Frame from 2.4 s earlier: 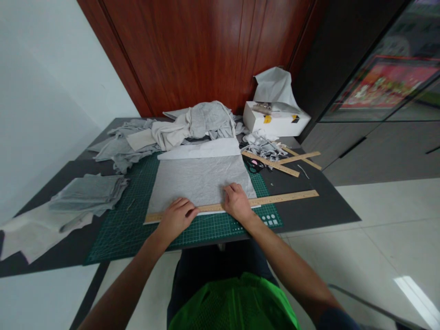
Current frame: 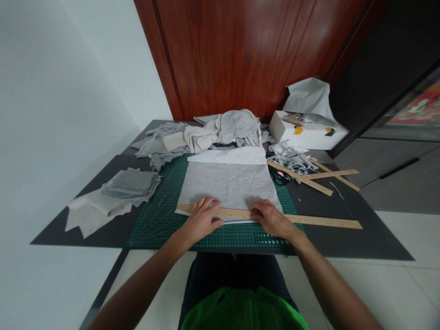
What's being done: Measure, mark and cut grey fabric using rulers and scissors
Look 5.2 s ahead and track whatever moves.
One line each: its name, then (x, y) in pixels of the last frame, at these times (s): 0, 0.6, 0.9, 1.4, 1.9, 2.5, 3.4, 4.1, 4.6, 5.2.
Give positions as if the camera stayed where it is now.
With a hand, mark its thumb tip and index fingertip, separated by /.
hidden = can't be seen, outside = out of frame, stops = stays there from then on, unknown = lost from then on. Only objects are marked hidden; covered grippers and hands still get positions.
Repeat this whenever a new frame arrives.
long wooden ruler: (267, 217) (287, 203) (289, 194) (265, 192) (264, 191) (299, 194) (300, 195) (294, 186) (236, 193) (228, 214)
grey fabric sheet: (228, 185) (227, 184) (230, 195) (215, 207) (214, 207) (219, 203) stops
left hand: (220, 221)/(222, 207) (237, 197)/(229, 189) (224, 211)/(223, 192) (209, 184)/(207, 178) (215, 189)/(216, 178) (208, 187)/(210, 176) (204, 187)/(208, 175) (205, 181)/(208, 177) (224, 160)/(227, 165) (226, 175)/(224, 175)
right hand: (255, 214)/(251, 214) (270, 194)/(265, 192) (273, 188)/(268, 181) (239, 184)/(244, 180) (241, 181)/(245, 180) (274, 184)/(273, 180) (269, 182)/(267, 178) (261, 173)/(261, 162) (223, 167)/(222, 164) (227, 173)/(223, 174)

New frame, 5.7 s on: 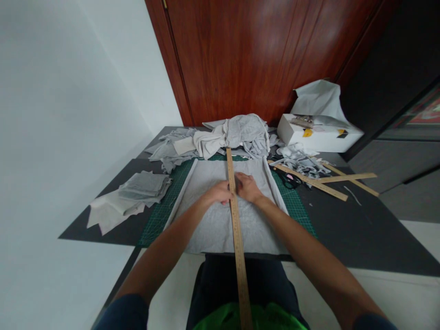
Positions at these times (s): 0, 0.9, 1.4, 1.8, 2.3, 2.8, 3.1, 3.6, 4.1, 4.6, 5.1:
long wooden ruler: (237, 230) (238, 239) (239, 242) stops
grey fabric sheet: (228, 205) (228, 205) (228, 205) (228, 205) (228, 205) (232, 205) (232, 199) (232, 197) (233, 203) stops
left hand: (233, 199)/(235, 192) (231, 197)/(235, 184) (237, 202)/(234, 182) (236, 207)/(235, 186) (236, 206)/(236, 186) (227, 191)/(228, 181) (224, 187)/(223, 178) (217, 185)/(217, 177) (204, 200)/(209, 192) (189, 203)/(195, 198) (179, 200)/(186, 196)
right hand: (239, 186)/(232, 177) (242, 187)/(234, 179) (245, 191)/(240, 183) (246, 192)/(243, 183) (256, 190)/(253, 182) (270, 189)/(268, 182) (266, 185)/(264, 181) (265, 190)/(258, 179) (271, 204)/(265, 194) (292, 204)/(285, 196) (306, 204)/(304, 202)

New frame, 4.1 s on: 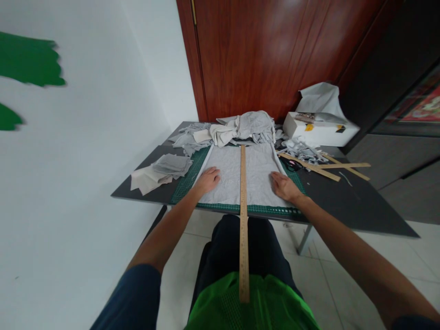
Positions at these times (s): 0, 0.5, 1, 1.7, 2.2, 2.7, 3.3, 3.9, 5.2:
left hand: (218, 177)/(221, 172) (205, 179)/(210, 176) (198, 176)/(202, 174) (196, 180)/(200, 175) (189, 179)/(193, 177) (187, 175)/(189, 175) (184, 176)/(188, 174) (185, 177)/(191, 175) (246, 183)/(247, 169)
right hand: (274, 182)/(268, 175) (291, 184)/(286, 178) (304, 185)/(302, 184) (302, 187)/(301, 187) (303, 189)/(302, 188) (303, 186)/(303, 187) (305, 187)/(302, 186) (299, 185)/(296, 178) (260, 180)/(257, 174)

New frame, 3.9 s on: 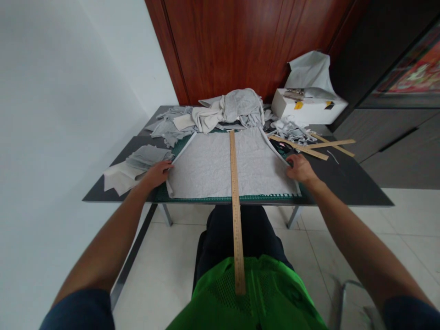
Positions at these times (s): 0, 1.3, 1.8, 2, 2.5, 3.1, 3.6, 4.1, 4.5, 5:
left hand: (168, 171)/(174, 168) (235, 171)/(235, 156) (232, 172)/(233, 156) (230, 171)/(232, 156) (230, 171)/(231, 156) stops
right hand: (288, 168)/(285, 161) (250, 167)/(246, 161) stops

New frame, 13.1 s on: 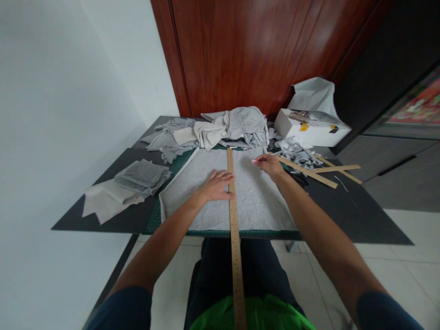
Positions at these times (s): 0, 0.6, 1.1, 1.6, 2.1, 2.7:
small pink tailor's chalk: hidden (237, 171) (239, 156) (234, 153) stops

